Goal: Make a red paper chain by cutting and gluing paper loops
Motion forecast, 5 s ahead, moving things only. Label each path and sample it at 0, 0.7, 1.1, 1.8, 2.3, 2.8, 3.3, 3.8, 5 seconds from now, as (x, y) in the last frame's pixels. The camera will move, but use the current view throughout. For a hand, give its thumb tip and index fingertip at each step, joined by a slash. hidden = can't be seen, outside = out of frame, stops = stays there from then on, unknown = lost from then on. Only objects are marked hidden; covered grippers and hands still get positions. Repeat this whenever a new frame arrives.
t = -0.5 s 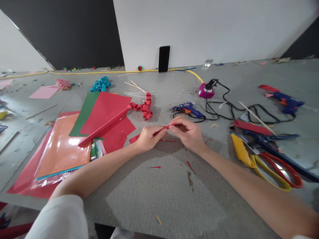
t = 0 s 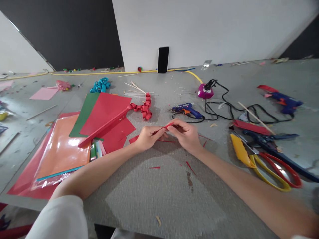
folded red paper strip: (165, 127) (166, 128) (167, 126) (165, 131) (166, 128) (166, 128) (163, 131) (164, 130) (161, 139)
right hand: (167, 128)/(167, 129) (170, 124)/(169, 127) (167, 127)/(166, 129) (167, 125)/(169, 127) (171, 121)/(168, 128) (171, 118)/(172, 123) (164, 126)/(168, 128) (167, 123)/(169, 126) (171, 118)/(172, 125)

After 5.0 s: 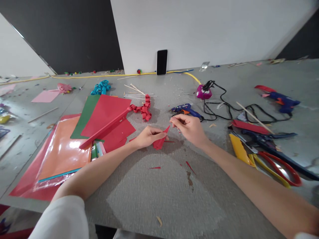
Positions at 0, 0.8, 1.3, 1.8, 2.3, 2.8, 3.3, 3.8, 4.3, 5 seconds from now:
folded red paper strip: (161, 139) (160, 139) (162, 138) (163, 132) (162, 133) (162, 132) (161, 130) (162, 129) (160, 126) (163, 127)
left hand: (170, 133)/(168, 141) (169, 133)/(167, 141) (167, 134)/(158, 143) (166, 132)/(166, 137) (165, 132)/(164, 139) (165, 132)/(166, 138) (163, 130)/(164, 132) (164, 130)/(165, 131) (162, 128)/(159, 129) (162, 130)/(159, 134)
right hand: (170, 119)/(172, 126) (170, 126)/(170, 129) (167, 126)/(168, 128) (167, 127)/(167, 130) (165, 131)/(166, 133) (167, 129)/(168, 132) (169, 127)/(170, 129) (169, 126)/(168, 128) (167, 127)/(166, 132) (165, 128)/(166, 126)

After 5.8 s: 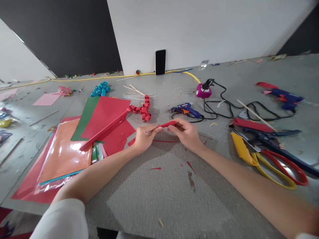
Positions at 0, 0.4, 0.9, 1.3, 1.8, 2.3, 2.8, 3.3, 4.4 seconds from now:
folded red paper strip: (166, 125) (167, 124) (169, 125) (168, 123) (179, 114) (187, 112) (175, 134) (168, 143) (175, 137)
short flat red paper strip: (132, 142) (132, 142) (132, 142) (132, 142) (132, 142) (136, 140) (140, 138) (141, 136) (158, 144)
left hand: (161, 127)/(164, 129) (164, 129)/(162, 135) (164, 130)/(162, 138) (160, 127)/(160, 133) (169, 119)/(170, 126) (148, 117)/(149, 126) (140, 136)/(137, 130) (140, 134)/(141, 126) (154, 133)/(154, 134)
right hand: (168, 126)/(168, 125) (169, 124)/(169, 125) (169, 126)/(169, 132) (169, 125)/(169, 131) (176, 118)/(173, 121) (189, 108)/(184, 119) (173, 135)/(178, 140) (163, 144)/(175, 148) (173, 132)/(175, 135)

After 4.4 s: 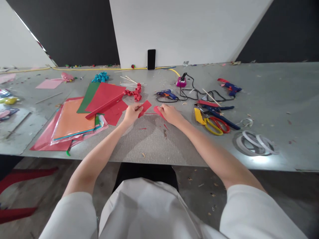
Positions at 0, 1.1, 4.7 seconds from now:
short flat red paper strip: (145, 108) (150, 105) (158, 103)
left hand: (144, 107)/(144, 108) (142, 102)/(142, 106) (93, 104)/(89, 103)
right hand: (157, 107)/(159, 111) (160, 101)/(159, 104) (164, 99)/(166, 100)

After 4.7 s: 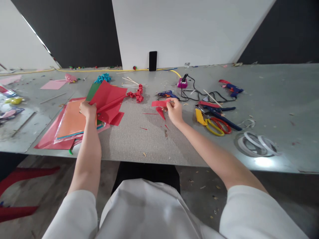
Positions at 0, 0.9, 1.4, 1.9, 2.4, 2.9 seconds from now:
short flat red paper strip: (159, 104) (159, 105) (159, 105) (157, 104) (157, 104) (150, 111)
large red paper sheet: (103, 97) (98, 92) (97, 95) (97, 96) stops
left hand: (95, 104)/(92, 103) (83, 101)/(88, 100) (88, 105)/(83, 96) unknown
right hand: (166, 100)/(167, 101) (165, 100)/(166, 101) (165, 100)/(166, 101) (165, 101)/(164, 102) (164, 101)/(164, 104) (155, 108)/(156, 109)

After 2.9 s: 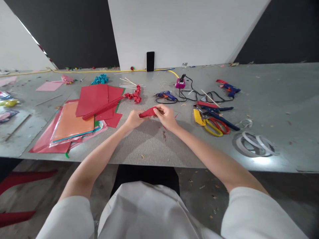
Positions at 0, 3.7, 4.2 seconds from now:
short flat red paper strip: (148, 112) (152, 107) (155, 106)
large red paper sheet: (93, 100) hidden (61, 60)
right hand: (153, 109)/(153, 110) (158, 104)/(159, 108) (160, 102)/(161, 106)

